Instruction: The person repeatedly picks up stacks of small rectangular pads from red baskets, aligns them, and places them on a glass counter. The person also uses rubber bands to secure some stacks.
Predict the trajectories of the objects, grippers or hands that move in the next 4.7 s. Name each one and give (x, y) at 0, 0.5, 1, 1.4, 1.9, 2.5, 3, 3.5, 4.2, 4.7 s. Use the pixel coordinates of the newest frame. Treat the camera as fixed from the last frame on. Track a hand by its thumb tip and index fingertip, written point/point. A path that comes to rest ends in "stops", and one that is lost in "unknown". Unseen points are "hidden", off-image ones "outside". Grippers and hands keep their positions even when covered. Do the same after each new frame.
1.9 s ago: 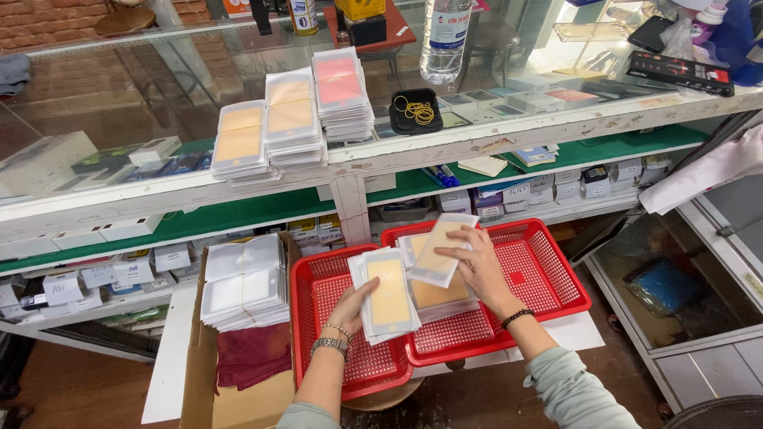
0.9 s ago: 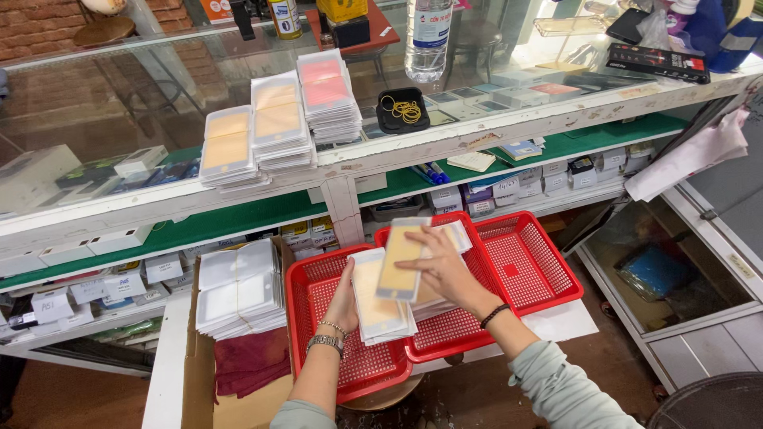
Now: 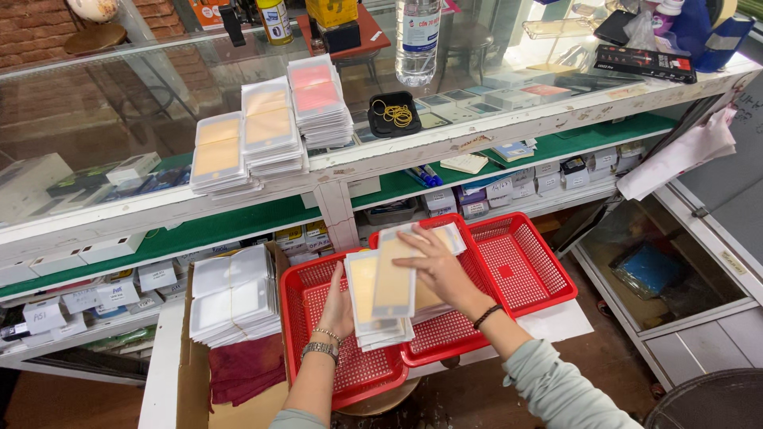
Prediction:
stack of yellow pads in clear sleeves: (374, 303) (360, 297) (369, 298) (363, 297) (367, 299) (381, 303) (368, 299) (370, 303) (360, 296) (408, 279)
left hand: (340, 263)/(377, 275) (352, 279)/(362, 282) (361, 275)/(372, 276) (357, 274)/(367, 278) (362, 279)/(371, 282) (349, 270)/(373, 278) (370, 284)/(374, 283) (362, 278)/(374, 284) (350, 272)/(363, 278) (412, 256)/(411, 254)
right hand: (415, 268)/(398, 257) (434, 296)/(420, 281) (416, 275)/(410, 248) (441, 282)/(425, 270) (432, 306)/(422, 273) (410, 271)/(396, 252) (454, 292)/(439, 281) (450, 270)/(442, 262) (470, 259)/(469, 263) (422, 264)/(428, 252)

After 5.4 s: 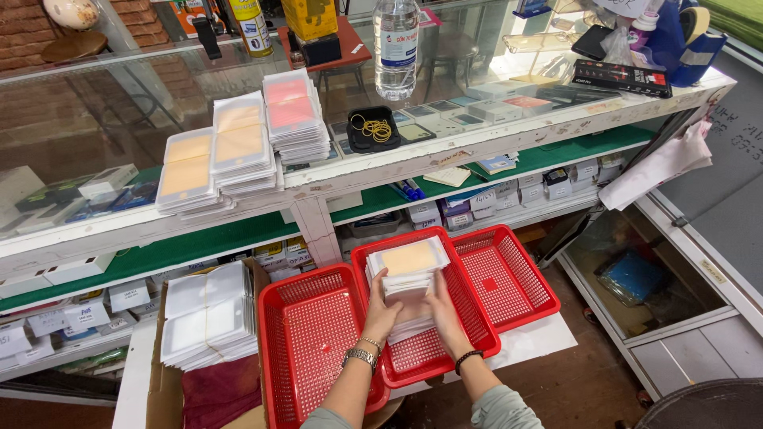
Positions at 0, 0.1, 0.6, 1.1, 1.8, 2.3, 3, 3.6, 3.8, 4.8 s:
stack of yellow pads in clear sleeves: (408, 293) (406, 293) (405, 273) (307, 296) (219, 332) (282, 307) (307, 282) (155, 207) (164, 155) (176, 158)
yellow rubber band: hidden hidden hidden hidden hidden (306, 287) (311, 269) (157, 206) (162, 152) (176, 154)
left hand: (404, 303)/(388, 264) (403, 303)/(392, 268) (404, 288)/(387, 269) (293, 297)/(296, 292) (185, 324)/(202, 322) (247, 307)/(268, 301) (294, 286)/(297, 278) (115, 277)/(105, 246) (91, 194)/(94, 186) (341, 262)/(345, 259)
right hand: (420, 296)/(433, 272) (424, 294)/(435, 271) (412, 287)/(410, 273) (321, 292)/(311, 298) (255, 313)/(261, 308) (282, 299)/(283, 297) (307, 268)/(307, 265) (151, 250)/(163, 227) (133, 197)/(161, 171) (369, 228)/(363, 230)

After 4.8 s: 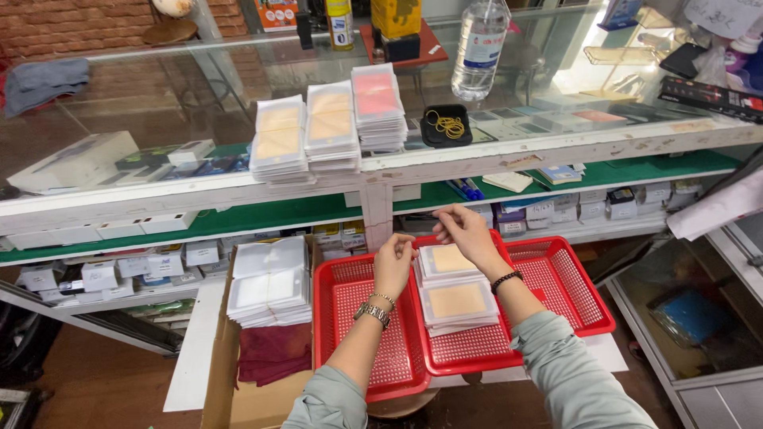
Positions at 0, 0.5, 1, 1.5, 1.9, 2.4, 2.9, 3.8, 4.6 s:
stack of yellow pads in clear sleeves: hidden hidden (444, 287) (402, 296) (406, 305) (389, 290) (403, 288) (395, 298) (387, 294)
left hand: (411, 241)/(414, 240) (440, 267)/(443, 268) (411, 273)/(435, 285) (394, 273)/(408, 272) (383, 261)/(411, 271) (382, 266)/(400, 269) (398, 266)/(418, 269) (381, 270)/(405, 276) (385, 277)/(394, 272)
right hand: (442, 214)/(435, 216) (472, 312)/(464, 280) (472, 289)/(457, 274) (466, 309)/(455, 283) (454, 281)/(430, 267) (462, 308)/(450, 292) (449, 297)/(445, 273) (463, 276)/(451, 265) (466, 303)/(459, 291)

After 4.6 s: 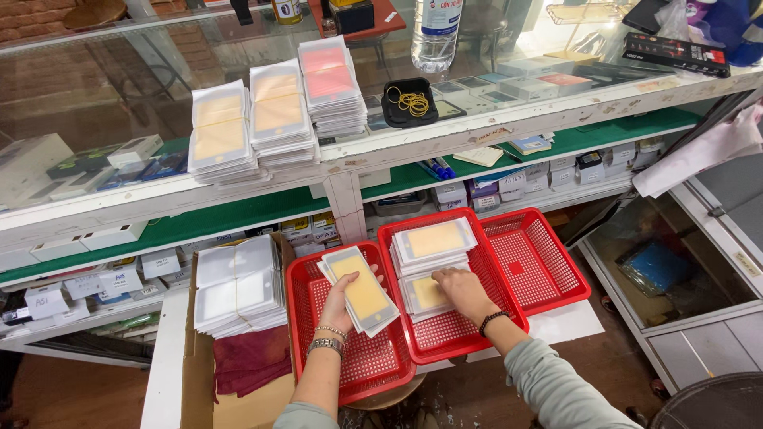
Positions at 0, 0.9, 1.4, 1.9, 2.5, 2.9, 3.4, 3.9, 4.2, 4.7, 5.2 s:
stack of yellow pads in clear sleeves: (360, 290) (378, 287) (361, 288) (368, 290) (374, 301) (363, 288) stops
left hand: (356, 273)/(366, 265) (355, 261)/(384, 260) (353, 274)/(370, 266) (363, 272)/(382, 270) (342, 259)/(376, 260) (356, 273)/(377, 268) (352, 261)/(379, 265) (356, 261)/(380, 260) (344, 256)/(368, 254) (358, 268)/(380, 261) (357, 271)/(380, 266)
right hand: (443, 289)/(436, 277) (416, 280)/(409, 254) (446, 274)/(434, 265) (428, 298)/(427, 267) (413, 280)/(391, 261) (439, 300)/(425, 273) (433, 255)/(426, 246) (413, 275)/(384, 263) (401, 286)/(370, 275) (447, 301)/(436, 282) (443, 298)/(433, 276)

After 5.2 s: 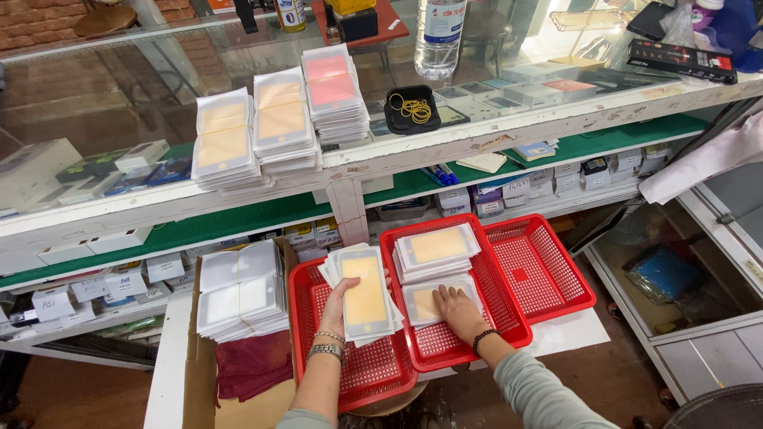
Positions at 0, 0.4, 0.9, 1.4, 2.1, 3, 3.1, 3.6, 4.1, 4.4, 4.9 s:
stack of yellow pads in clear sleeves: (364, 293) (365, 297) (365, 292) (371, 297) (363, 291) (391, 283) (404, 283) (441, 274) (447, 279) (449, 284) (431, 259)
left hand: (357, 279)/(380, 273) (342, 265)/(375, 267) (352, 282)/(369, 277) (331, 269)/(361, 262) (352, 283)/(365, 280) (375, 273)/(389, 271) (399, 278)/(410, 277) (439, 285)/(431, 259) (441, 294)/(431, 259) (446, 300)/(437, 275) (436, 246)/(426, 239)
right hand: (444, 306)/(433, 283) (428, 258)/(413, 245) (457, 322)/(429, 286) (426, 263)/(402, 243) (453, 302)/(439, 282) (433, 266)/(430, 233) (436, 259)/(417, 261) (450, 284)/(451, 253) (487, 257)/(472, 248) (484, 263)/(459, 257) (441, 263)/(441, 253)

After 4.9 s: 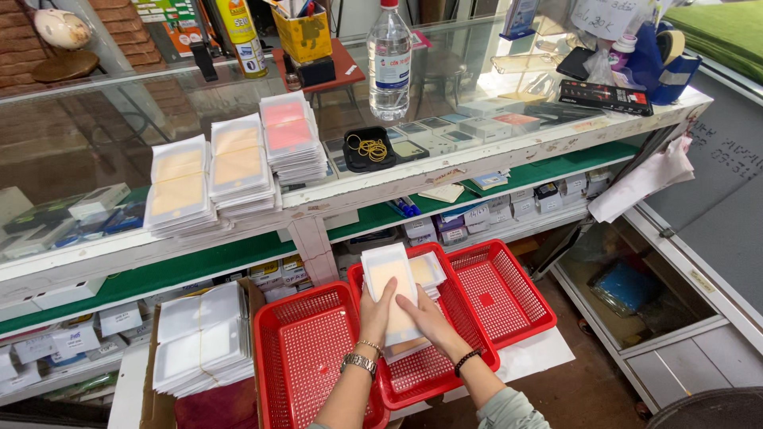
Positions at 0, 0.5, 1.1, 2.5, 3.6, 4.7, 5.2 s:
stack of yellow pads in clear sleeves: (392, 293) (352, 285) (347, 270) (351, 259) (363, 327) (126, 329) (76, 235)
yellow rubber band: hidden hidden (366, 144) (376, 246) (364, 321) (118, 321) (73, 226)
left hand: (396, 281)/(387, 273) (350, 272)/(353, 273) (345, 257)/(352, 262) (340, 251)/(361, 247) (373, 324)/(371, 307) (120, 335)/(107, 330) (45, 259)/(63, 255)
right hand: (401, 297)/(403, 286) (382, 165)/(383, 159) (368, 146)/(371, 146) (377, 245)/(376, 250) (411, 233)/(388, 252) (153, 355)/(164, 334) (89, 253)/(92, 260)

